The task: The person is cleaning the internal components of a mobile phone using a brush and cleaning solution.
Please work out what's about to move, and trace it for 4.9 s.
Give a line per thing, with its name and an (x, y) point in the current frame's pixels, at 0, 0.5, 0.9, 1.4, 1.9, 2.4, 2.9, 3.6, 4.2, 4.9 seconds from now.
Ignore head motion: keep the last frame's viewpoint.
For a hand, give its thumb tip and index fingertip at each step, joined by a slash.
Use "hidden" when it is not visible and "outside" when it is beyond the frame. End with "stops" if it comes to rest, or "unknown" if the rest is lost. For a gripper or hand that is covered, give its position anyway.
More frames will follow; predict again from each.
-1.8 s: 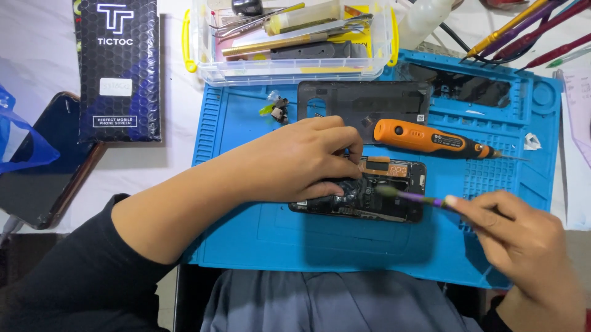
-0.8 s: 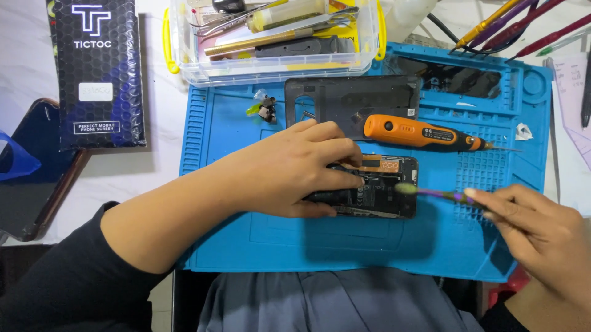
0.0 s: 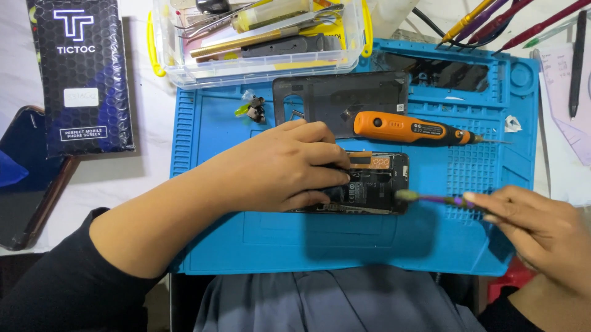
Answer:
purple and green toothbrush: (449, 200) (455, 171) (456, 174) (460, 175) (463, 173) (451, 201) (379, 184) (390, 190) (368, 221) (431, 216)
left hand: (328, 199)/(344, 180) (327, 199)/(350, 183) (322, 201)/(347, 187) (323, 211)/(349, 181) (325, 207)/(344, 186) (328, 200)/(326, 187) (288, 182)/(308, 183) (286, 182)/(307, 180) (317, 203)/(339, 186) (315, 199)/(320, 193)
right hand: (491, 220)/(465, 191) (491, 195)/(475, 168) (493, 198)/(478, 170) (497, 201)/(483, 172) (496, 197)/(486, 170) (490, 215)/(471, 192) (415, 198)/(399, 179) (434, 209)/(411, 183) (406, 221)/(389, 216) (468, 218)/(447, 205)

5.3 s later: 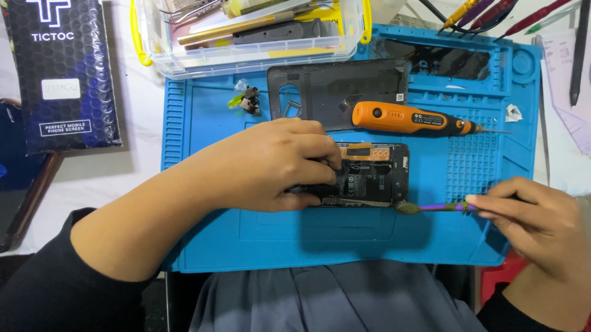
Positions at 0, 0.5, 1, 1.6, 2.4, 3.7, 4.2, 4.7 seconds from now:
purple and green toothbrush: (452, 207) (447, 190) (452, 185) (451, 179) (448, 171) (464, 183) (455, 177) (450, 177)
opened black phone with exposed internals: (344, 174) (346, 175) (346, 175) (346, 176) (345, 176) (356, 183) stops
left hand: (316, 202)/(325, 183) (314, 211)/(337, 175) (310, 217)/(343, 168) (312, 217)/(347, 166) (311, 221)/(356, 155) (326, 187)/(377, 180) (329, 193)/(375, 185) (331, 192)/(377, 188)
right hand: (486, 214)/(470, 194) (478, 205)/(471, 183) (482, 200)/(473, 181) (481, 195)/(473, 175) (473, 190)/(466, 169) (498, 192)/(492, 176) (489, 186)/(479, 171) (483, 187)/(474, 172)

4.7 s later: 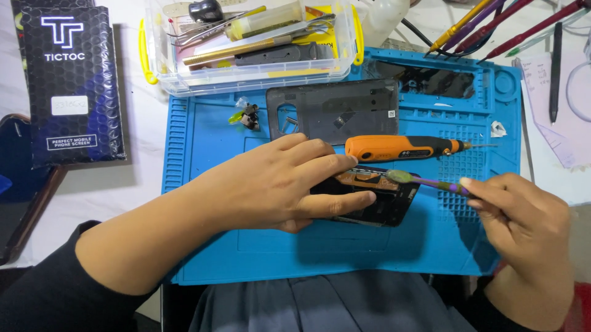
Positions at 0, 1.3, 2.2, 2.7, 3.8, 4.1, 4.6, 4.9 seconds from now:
purple and green toothbrush: (442, 185) (456, 188) (475, 202) (462, 192) (447, 198) (453, 190) (448, 198) (456, 193)
opened black phone with exposed internals: (355, 193) (357, 197) (368, 197) (369, 195) (356, 192) stops
left hand: (329, 199)/(373, 194) (315, 201)/(372, 198) (335, 201)/(376, 198) (330, 204)/(378, 194) (312, 216)/(365, 181) (317, 215)/(367, 183) (310, 217)/(363, 177) (310, 217)/(361, 177)
right hand: (474, 195)/(465, 180) (488, 207)/(479, 177) (502, 220)/(499, 199) (496, 203)/(483, 191) (484, 213)/(465, 195) (490, 206)/(470, 188) (486, 215)/(464, 197) (490, 212)/(474, 193)

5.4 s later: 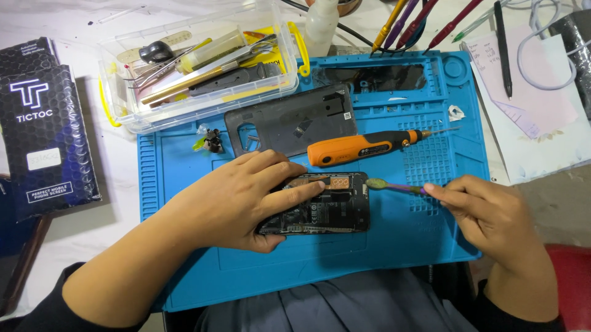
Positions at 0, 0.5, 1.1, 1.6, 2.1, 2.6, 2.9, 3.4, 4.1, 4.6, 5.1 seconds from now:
purple and green toothbrush: (414, 189) (413, 194) (413, 211) (414, 200) (412, 231) (399, 177) (389, 188) (381, 203) (383, 178) (384, 175) (367, 183)
left hand: (283, 235)/(320, 185) (283, 235)/(322, 184) (282, 236)/(323, 184) (283, 237)/(322, 182) (283, 240)/(315, 181) (283, 241)/(311, 176) (298, 247)/(318, 176) (296, 252)/(327, 190) (310, 235)/(325, 177) (300, 249)/(325, 187) (298, 248)/(319, 191)
right hand: (456, 198)/(430, 186) (455, 199)/(429, 189) (462, 212)/(427, 202) (462, 206)/(429, 193) (458, 222)/(421, 222) (435, 185)/(414, 174) (432, 193)/(405, 182) (423, 204)/(395, 197) (416, 188)/(399, 176) (416, 188)/(400, 173) (422, 184)/(381, 184)

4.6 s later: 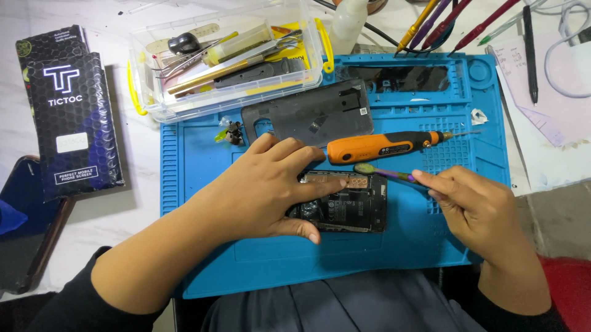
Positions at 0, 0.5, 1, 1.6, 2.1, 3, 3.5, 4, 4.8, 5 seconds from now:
purple and green toothbrush: (402, 175) (384, 183) (385, 184) (400, 184) (394, 179) (387, 182) (422, 183) (407, 180) stops
left hand: (319, 243)/(344, 183) (317, 241)/(338, 187) (313, 243)/(336, 189) (309, 242)/(331, 188) (310, 239)/(327, 187) (313, 222)/(326, 184) (316, 225)/(333, 189) (323, 217)/(340, 186) (323, 216)/(345, 183) (323, 214)/(346, 185)
right hand: (434, 189)/(419, 173) (440, 186)/(399, 183) (432, 194)/(400, 183) (455, 196)/(416, 179) (439, 190)/(409, 175) (434, 192)/(401, 179) (465, 201)/(437, 176) (450, 200)/(420, 176) stops

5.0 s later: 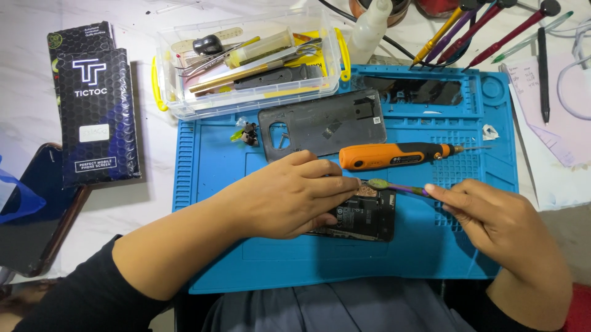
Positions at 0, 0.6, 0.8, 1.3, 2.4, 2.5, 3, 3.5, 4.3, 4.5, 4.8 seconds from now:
purple and green toothbrush: (415, 190) (420, 184) (413, 185) (405, 187) (406, 188) (426, 192) (393, 186) (433, 197) (428, 204) (427, 215) (441, 189)
left hand: (335, 217)/(359, 190) (335, 232)/(354, 202) (337, 236)/(352, 203) (335, 242)/(347, 202) (334, 246)/(347, 204) (334, 248)/(344, 205) (330, 246)/(347, 207) (324, 243)/(346, 209) (333, 237)/(345, 206) stops
right hand: (457, 210)/(430, 185) (458, 202)/(436, 180) (456, 197)/(428, 181) (454, 198)/(420, 182) (459, 209)/(422, 185) (480, 211)/(442, 187) (442, 202)/(408, 184) (476, 225)/(448, 194) (471, 226)/(443, 197) (475, 233)/(439, 206) (481, 212)/(454, 187)

